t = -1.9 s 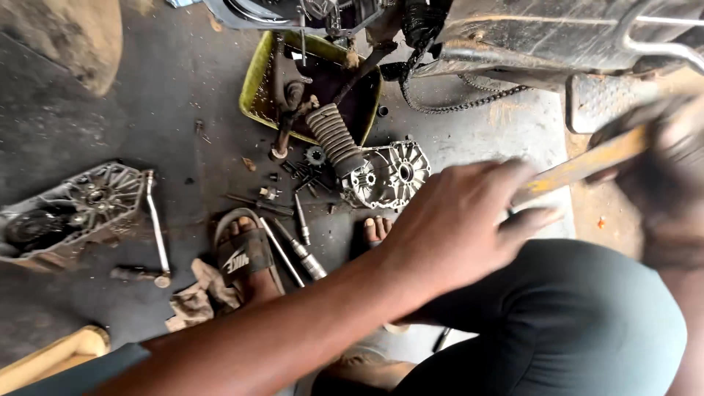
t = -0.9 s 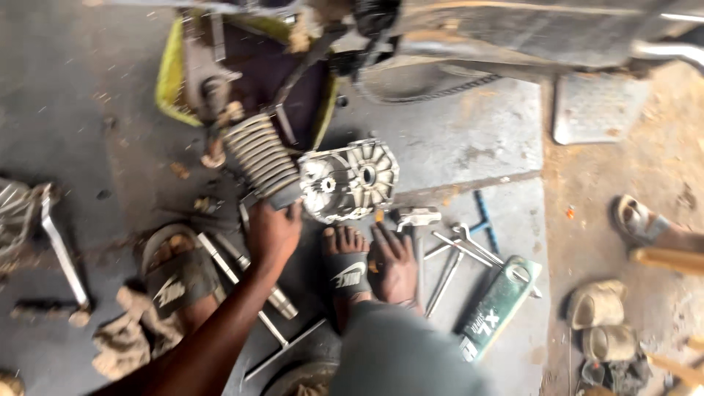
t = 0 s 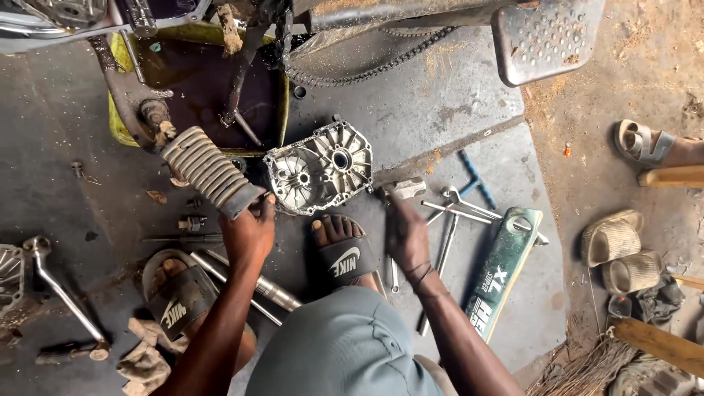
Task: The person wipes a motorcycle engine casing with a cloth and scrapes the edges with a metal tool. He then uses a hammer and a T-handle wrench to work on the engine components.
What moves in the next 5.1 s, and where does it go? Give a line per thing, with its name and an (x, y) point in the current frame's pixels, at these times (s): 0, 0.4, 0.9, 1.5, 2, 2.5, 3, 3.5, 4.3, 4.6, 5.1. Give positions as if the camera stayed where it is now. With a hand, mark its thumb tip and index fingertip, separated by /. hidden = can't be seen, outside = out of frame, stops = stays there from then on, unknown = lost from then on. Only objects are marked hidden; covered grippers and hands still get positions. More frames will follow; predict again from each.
flat orange scraper blade: (388, 209) (369, 216) (402, 205) (386, 199) (375, 206) (361, 211) (362, 206) (359, 205) (331, 155) (294, 146) (323, 132)
left hand: (274, 201)/(263, 195) (273, 202)/(264, 194) (274, 200)/(266, 197) (272, 202)/(268, 196) (272, 201)/(266, 195) (275, 201)/(270, 195) (273, 201)/(267, 195) (273, 201)/(267, 195) (271, 201)/(266, 196) (276, 206)/(267, 196) (275, 207)/(247, 205)
right hand: (392, 214)/(391, 187) (365, 229)/(365, 200) (404, 211)/(404, 193) (395, 196)/(387, 201) (385, 201)/(376, 209) (376, 203)/(370, 209) (372, 200)/(364, 209) (371, 198)/(360, 207) (353, 146)/(347, 155) (310, 128)/(309, 141) (331, 124)/(330, 134)

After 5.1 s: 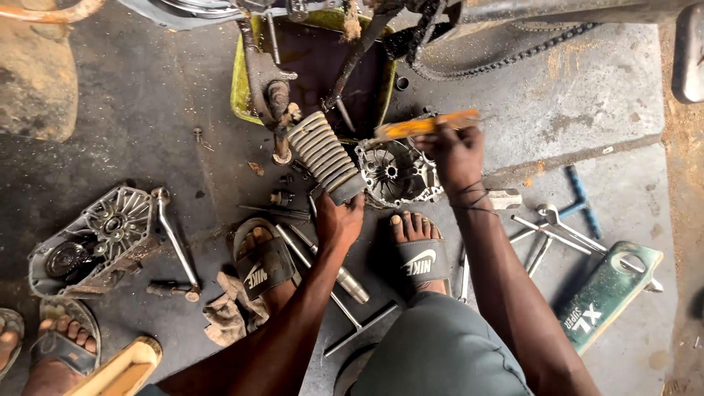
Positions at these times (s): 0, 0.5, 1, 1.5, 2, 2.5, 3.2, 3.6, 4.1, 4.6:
flat orange scraper blade: (427, 125) (408, 162) (400, 143) (405, 152) (406, 156) (419, 140) (379, 191) (410, 164) (407, 170) (374, 176)
right hand: (437, 119)/(432, 128) (421, 152)/(416, 154) (413, 134)/(410, 139) (417, 145)/(414, 149) (421, 152)/(417, 158) (433, 140)/(430, 146) (389, 209)/(373, 185) (405, 161)/(396, 140) (404, 173)/(390, 155) (390, 192)/(370, 165)

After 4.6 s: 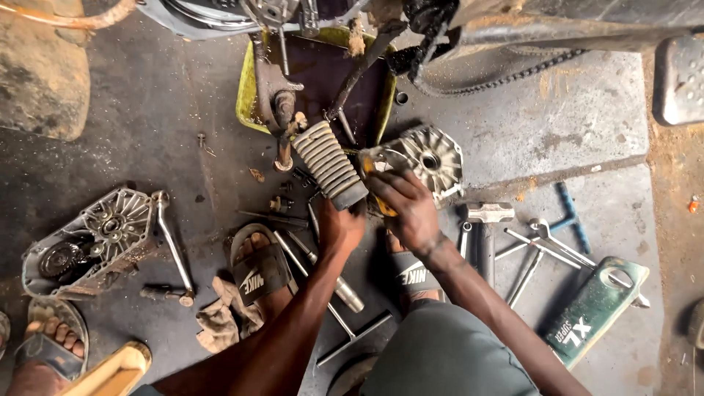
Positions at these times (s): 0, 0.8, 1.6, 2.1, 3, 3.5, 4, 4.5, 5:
flat orange scraper blade: (376, 185) (392, 182) (411, 161) (420, 169) (416, 157) (456, 128) (459, 145) (452, 154) (487, 130)
silver engine casing half: (410, 171) (410, 170) (414, 180) (410, 182) (415, 181) (416, 180) (421, 183) (423, 184) (428, 181)
left hand: (366, 202)/(345, 187) (365, 201)/(348, 191) (381, 222)/(375, 217) (381, 220)/(375, 218) (382, 220)/(376, 217) (382, 220)/(378, 217) stops
right hand: (391, 201)/(373, 174) (403, 188)/(384, 161) (415, 179)/(404, 156) (413, 172)/(408, 150) (428, 159)/(414, 144) (453, 138)/(439, 120) (461, 143)/(446, 127) (467, 150)/(454, 133) (484, 128)/(473, 113)

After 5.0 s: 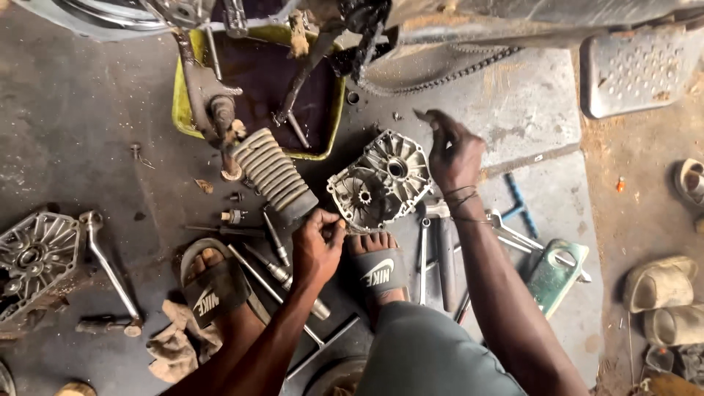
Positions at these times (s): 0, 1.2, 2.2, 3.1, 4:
flat orange scraper blade: (433, 128) (417, 129) (407, 132) (485, 268) (440, 301)
steel T-handle wrench: (467, 274) (467, 274) (467, 274) (467, 274) (553, 297)
right hand: (430, 126)/(419, 111) (418, 123)/(410, 120) (411, 121)/(402, 117) (485, 277)/(481, 249) (477, 273)/(481, 274)

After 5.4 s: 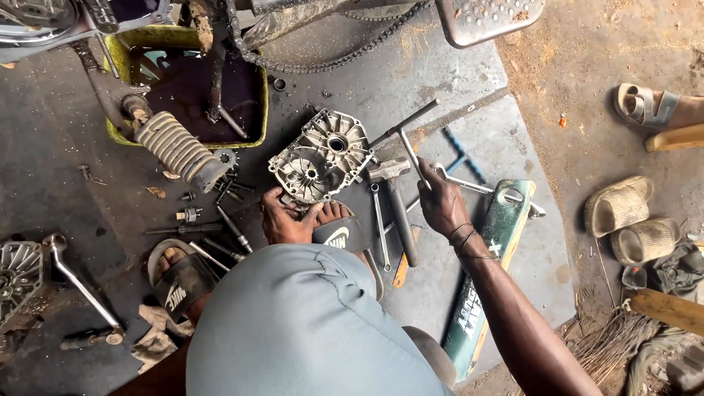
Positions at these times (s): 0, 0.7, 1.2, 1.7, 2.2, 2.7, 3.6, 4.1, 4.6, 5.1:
steel T-handle wrench: (411, 152) (420, 140) (420, 144) (426, 141) (428, 141) (413, 141) (436, 125) (390, 179) (356, 183) (393, 167)
left hand: (323, 206)/(283, 192) (323, 206)/(288, 194) (321, 205)/(288, 194) (321, 202)/(286, 194) (319, 200)/(287, 191) (319, 200)/(284, 193) (316, 202)/(283, 194) (309, 199)/(283, 187) (298, 197)/(284, 190) (297, 194)/(285, 189)
right hand: (422, 184)/(420, 156) (437, 175)/(434, 153) (436, 175)/(434, 156) (438, 173)/(436, 152) (441, 174)/(437, 150) (431, 167)/(424, 148) (437, 161)/(435, 144) (412, 214)/(405, 184) (391, 217)/(377, 186) (404, 215)/(396, 187)

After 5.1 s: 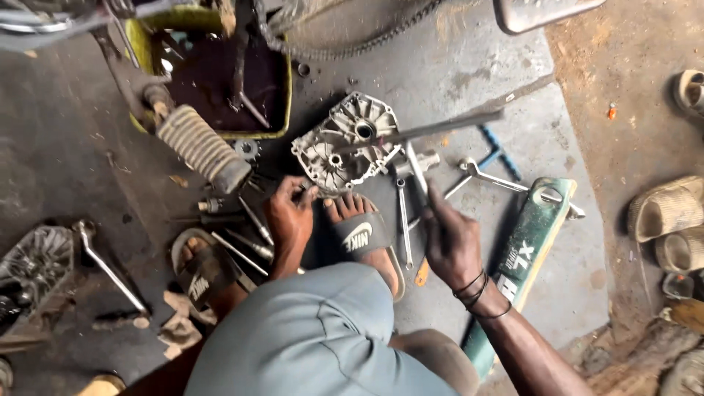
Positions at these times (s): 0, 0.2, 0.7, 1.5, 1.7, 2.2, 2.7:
steel T-handle wrench: (417, 168) (390, 188) (373, 182) (384, 202) (414, 196) (394, 196) (419, 197)
right hand: (427, 219)/(419, 189) (419, 226)/(405, 186) (416, 228)/(397, 189) (421, 247)/(406, 212) (432, 246)/(426, 222) (428, 242)/(419, 211) (439, 238)/(431, 204)

